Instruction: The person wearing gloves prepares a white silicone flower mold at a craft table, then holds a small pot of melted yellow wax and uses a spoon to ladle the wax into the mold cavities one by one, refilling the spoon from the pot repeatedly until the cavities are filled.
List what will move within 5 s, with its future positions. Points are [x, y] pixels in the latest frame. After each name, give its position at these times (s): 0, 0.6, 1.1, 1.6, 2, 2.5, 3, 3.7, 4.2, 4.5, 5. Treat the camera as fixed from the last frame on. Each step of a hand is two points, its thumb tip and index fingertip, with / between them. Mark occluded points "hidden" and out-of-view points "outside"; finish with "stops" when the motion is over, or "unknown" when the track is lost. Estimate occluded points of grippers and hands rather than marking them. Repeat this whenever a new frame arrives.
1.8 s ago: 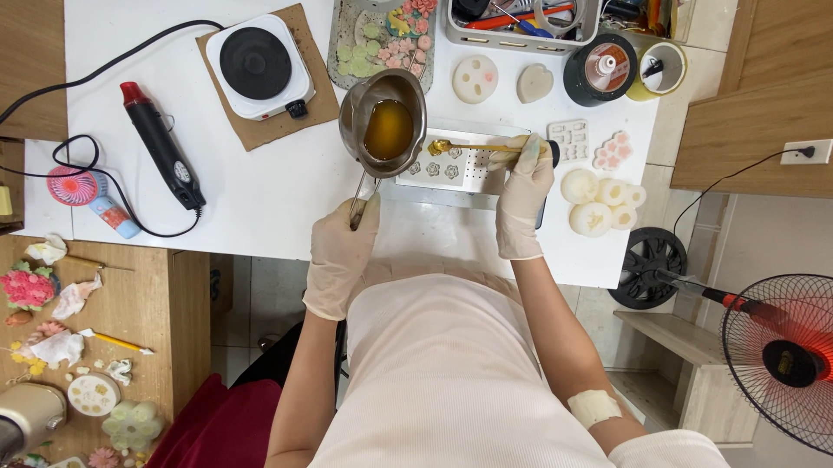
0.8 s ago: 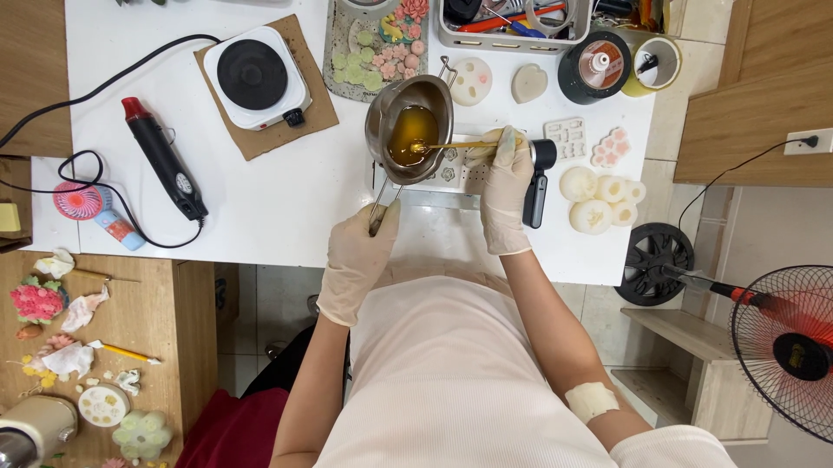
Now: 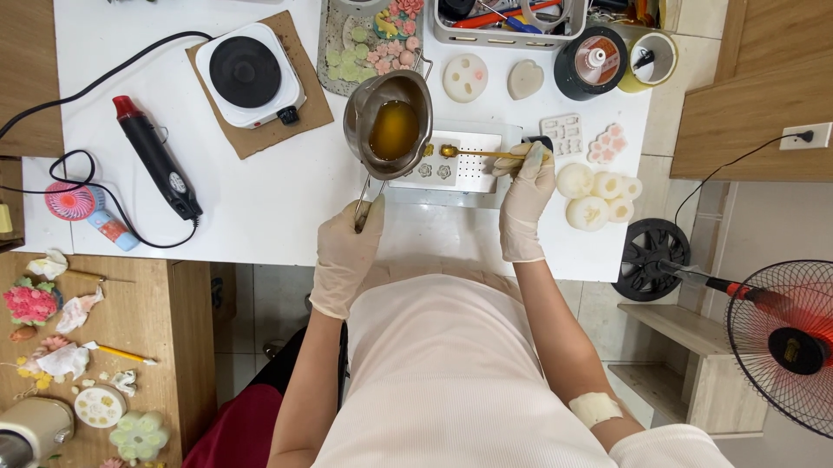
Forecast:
small steel melting pot: [389, 126] [388, 124] [397, 128] [401, 130] [406, 129] [402, 123] [402, 123] [408, 128] [408, 131] [404, 128] [388, 124]
long gold spoon: [485, 153] [474, 154] [475, 141] [457, 141] [471, 146] [494, 153] [483, 153] [494, 142] [460, 144] [463, 143] [486, 152]
right hand: [540, 145]/[515, 152] [510, 159]/[503, 162] [531, 136]/[510, 140] [502, 129]/[481, 139] [523, 133]/[500, 141] [545, 142]/[525, 149] [524, 154]/[512, 156] [557, 134]/[532, 141] [507, 132]/[488, 139] [516, 133]/[494, 142] [540, 144]/[519, 149]

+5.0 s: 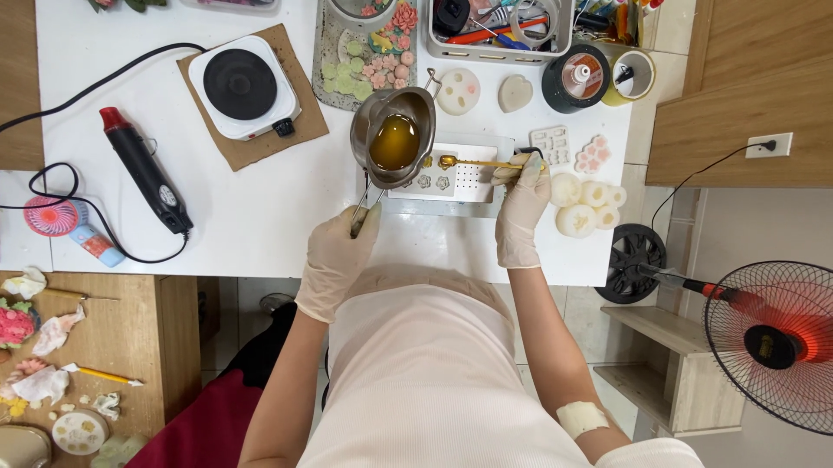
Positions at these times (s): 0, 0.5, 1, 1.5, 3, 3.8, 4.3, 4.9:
small steel melting pot: [393, 138] [390, 138] [398, 138] [416, 143] [398, 143] [406, 143] [415, 142] [405, 143]
long gold spoon: [484, 164] [481, 165] [484, 159] [470, 154] [474, 185] [475, 162] [454, 163] [478, 180]
left hand: [377, 213]/[363, 235] [375, 213]/[363, 233] [381, 213]/[367, 236] [395, 220]/[384, 236] [382, 220]/[370, 236] [385, 220]/[372, 237] [393, 221]/[378, 238] [386, 219]/[373, 234]
right hand: [537, 156]/[516, 161] [531, 162]/[514, 165] [543, 153]/[520, 157] [524, 148]/[503, 153] [518, 184]/[504, 188] [535, 154]/[515, 157] [507, 151]/[486, 157] [535, 173]/[513, 179]

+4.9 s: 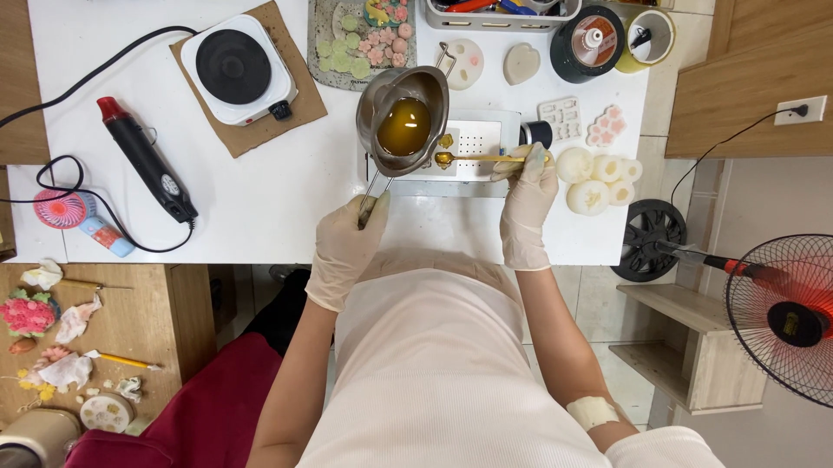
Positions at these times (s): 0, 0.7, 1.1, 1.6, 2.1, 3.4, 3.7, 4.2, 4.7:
long gold spoon: [482, 159] [478, 165] [498, 160] [469, 138] [460, 140] [492, 156] [485, 145] [457, 136] [453, 141]
right hand: [541, 149]/[519, 156] [521, 166]/[508, 169] [558, 154]/[534, 161] [524, 134]/[506, 138] [516, 128]/[496, 134] [549, 146]/[526, 153] [548, 131]/[525, 140] [509, 124]/[492, 129] [509, 127]/[486, 135]

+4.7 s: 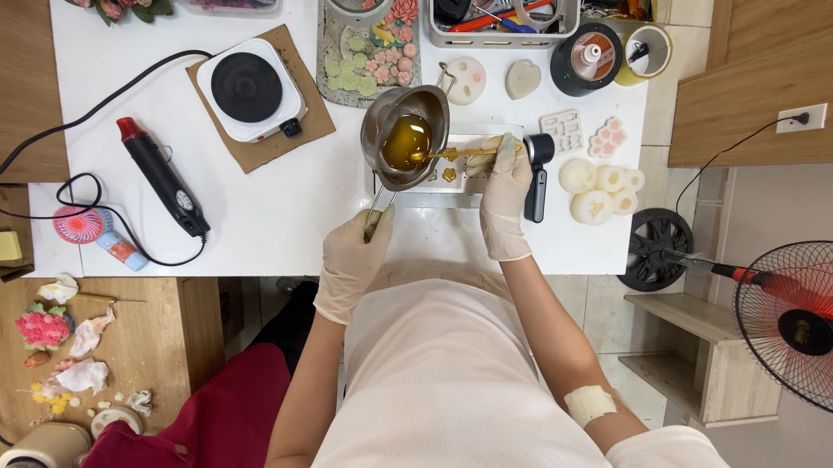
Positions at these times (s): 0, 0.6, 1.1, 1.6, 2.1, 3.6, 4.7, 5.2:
small steel melting pot: [405, 138] [387, 135] [389, 137] [391, 137] [396, 137] [388, 135] [400, 136] [393, 135]
long gold spoon: [457, 153] [473, 167] [460, 176] [476, 160] [449, 147] [463, 176] [445, 149] [466, 159]
right hand: [511, 139]/[489, 147] [523, 156]/[504, 164] [491, 178]/[487, 175] [531, 147]/[513, 155] [497, 137]/[479, 142] [498, 176]/[487, 179] [495, 132]/[477, 140] [522, 145]/[499, 154]

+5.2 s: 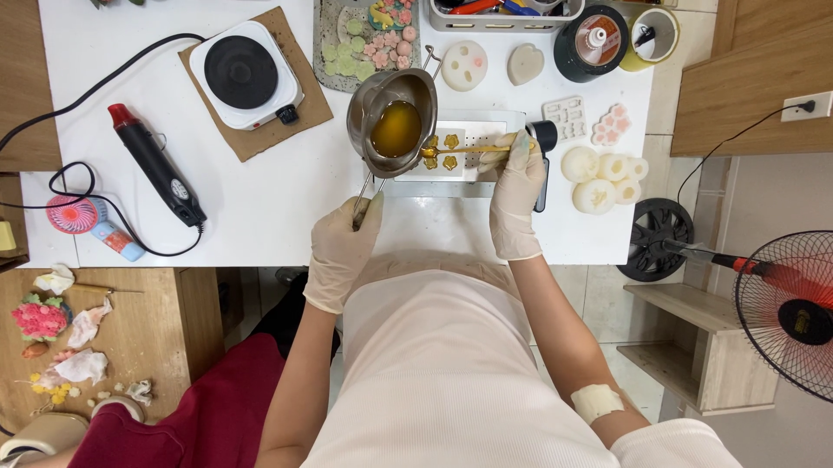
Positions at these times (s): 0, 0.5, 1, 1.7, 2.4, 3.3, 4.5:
small steel melting pot: [392, 124] [387, 122] [387, 121] [392, 123] [393, 124] [367, 126] [381, 125]
long gold spoon: [467, 149] [471, 158] [472, 157] [463, 130] [445, 133] [452, 157] [441, 131]
left hand: [380, 203]/[370, 220] [376, 201]/[366, 218] [376, 201]/[367, 218] [380, 204]/[371, 218] [383, 206]/[373, 222] [365, 205]/[352, 227] [373, 206]/[364, 221]
right hand: [524, 134]/[501, 144] [522, 149]/[504, 154] [517, 150]/[502, 155] [527, 116]/[504, 126] [500, 119]/[480, 127] [495, 146]/[479, 153] [489, 122]/[473, 128]

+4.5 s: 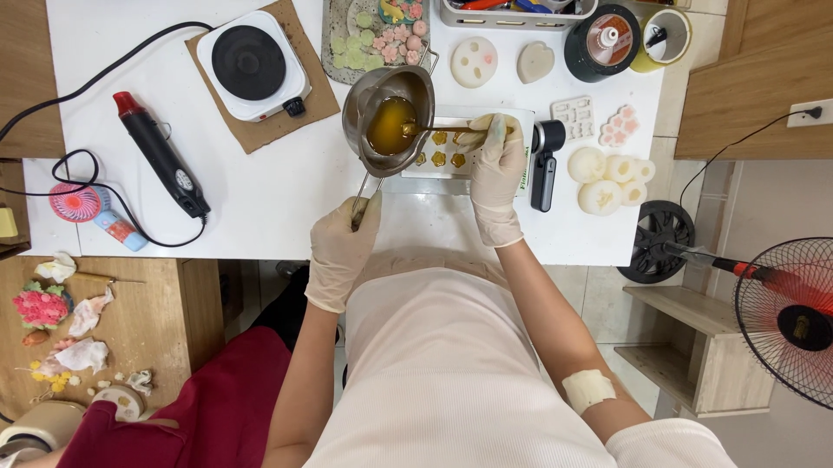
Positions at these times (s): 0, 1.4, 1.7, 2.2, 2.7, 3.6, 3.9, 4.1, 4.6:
small steel melting pot: [388, 121] [372, 121] [373, 118] [379, 120] [380, 120] [356, 110] [355, 108] [357, 110] [366, 111]
long gold spoon: [448, 129] [453, 156] [447, 160] [454, 134] [429, 136] [457, 155] [455, 156] [445, 158] [468, 143]
left hand: [378, 202]/[368, 217] [366, 200]/[357, 214] [368, 198]/[358, 213] [368, 202]/[360, 215] [366, 203]/[356, 217] [347, 190]/[337, 206] [346, 189]/[339, 203] [347, 190]/[339, 205] [353, 192]/[342, 208]
right hand: [497, 121]/[480, 126] [493, 151]/[481, 155] [483, 155]/[475, 158] [506, 123]/[486, 130] [480, 118]/[457, 130] [513, 144]/[493, 151] [502, 150]/[488, 157] [487, 157]/[477, 162] [530, 130]/[508, 140]

